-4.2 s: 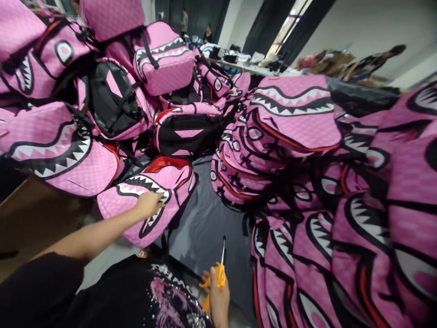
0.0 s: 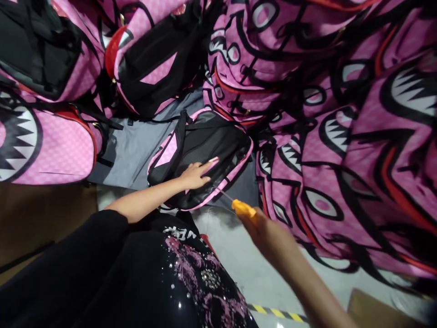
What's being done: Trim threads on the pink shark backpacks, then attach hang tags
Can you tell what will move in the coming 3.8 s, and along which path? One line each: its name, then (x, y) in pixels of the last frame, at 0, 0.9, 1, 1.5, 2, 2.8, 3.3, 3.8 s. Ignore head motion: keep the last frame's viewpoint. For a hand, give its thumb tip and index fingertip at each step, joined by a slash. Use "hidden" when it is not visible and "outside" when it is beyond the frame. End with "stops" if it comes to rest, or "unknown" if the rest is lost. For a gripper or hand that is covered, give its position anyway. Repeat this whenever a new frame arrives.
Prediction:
yellow air blow gun: (242, 209) (197, 223) (202, 220) (205, 219) (209, 228) (181, 236) (180, 238) hidden
left hand: (212, 181)/(214, 163) (162, 163)/(163, 165) (162, 163)/(166, 166) (177, 169)/(184, 172) (174, 166)/(185, 174) (177, 197)/(178, 183) (190, 208)/(206, 196) unknown
right hand: (243, 215)/(248, 212) (195, 230)/(203, 222) (200, 227)/(208, 222) (205, 224)/(209, 219) (205, 232)/(211, 226) (175, 239)/(175, 235) (172, 241)/(172, 235) unknown

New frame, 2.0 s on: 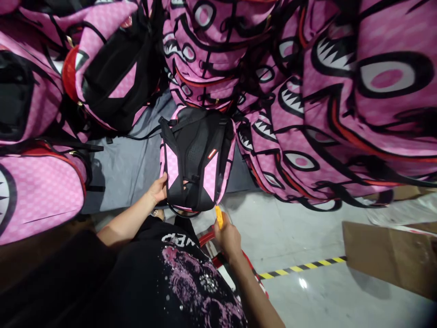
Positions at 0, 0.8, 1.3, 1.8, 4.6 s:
yellow air blow gun: (219, 217) (196, 234) (196, 236) hidden (232, 188)
pink shark backpack: (197, 159) (195, 162) (196, 158) hidden (186, 157)
left hand: (168, 171)/(181, 174) (181, 199)/(178, 185) (196, 205)/(207, 188) unknown
right hand: (217, 222)/(220, 214) (192, 239)/(191, 235) (190, 242)/(188, 237) unknown

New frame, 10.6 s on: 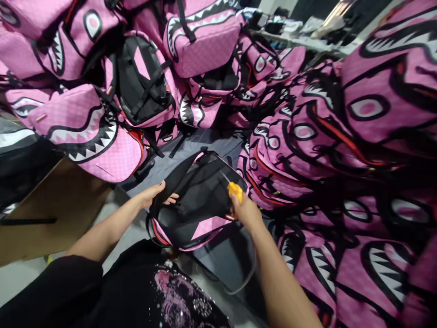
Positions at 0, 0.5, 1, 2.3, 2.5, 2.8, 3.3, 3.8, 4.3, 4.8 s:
yellow air blow gun: hidden (206, 183) (241, 213) (190, 244) (194, 250) (197, 249) (190, 254) (162, 292) (159, 259) (154, 253)
pink shark backpack: (198, 202) (190, 199) (190, 194) (183, 198) (193, 198) (197, 194) (198, 193) (200, 190) (196, 188) (190, 191)
left hand: (167, 182)/(174, 194) (169, 189)/(173, 193) (193, 228)/(199, 205) (175, 209)/(178, 201) (162, 190)/(164, 192) (168, 188)/(169, 194) (169, 182)/(178, 197) (173, 183)/(184, 200) (177, 189)/(182, 202) (177, 223)/(196, 226)

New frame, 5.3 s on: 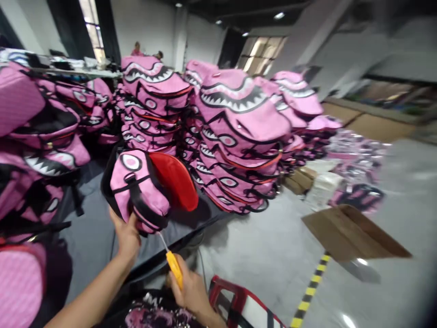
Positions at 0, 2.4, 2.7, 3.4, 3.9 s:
yellow air blow gun: (174, 267) hidden (179, 238) (159, 231) (179, 228)
pink shark backpack: (142, 190) (118, 206) (120, 212) (126, 198) (126, 198)
left hand: (138, 210)/(119, 197) (140, 184)/(138, 192) (122, 181)/(123, 188) (144, 181)/(141, 184) (148, 184)/(142, 188)

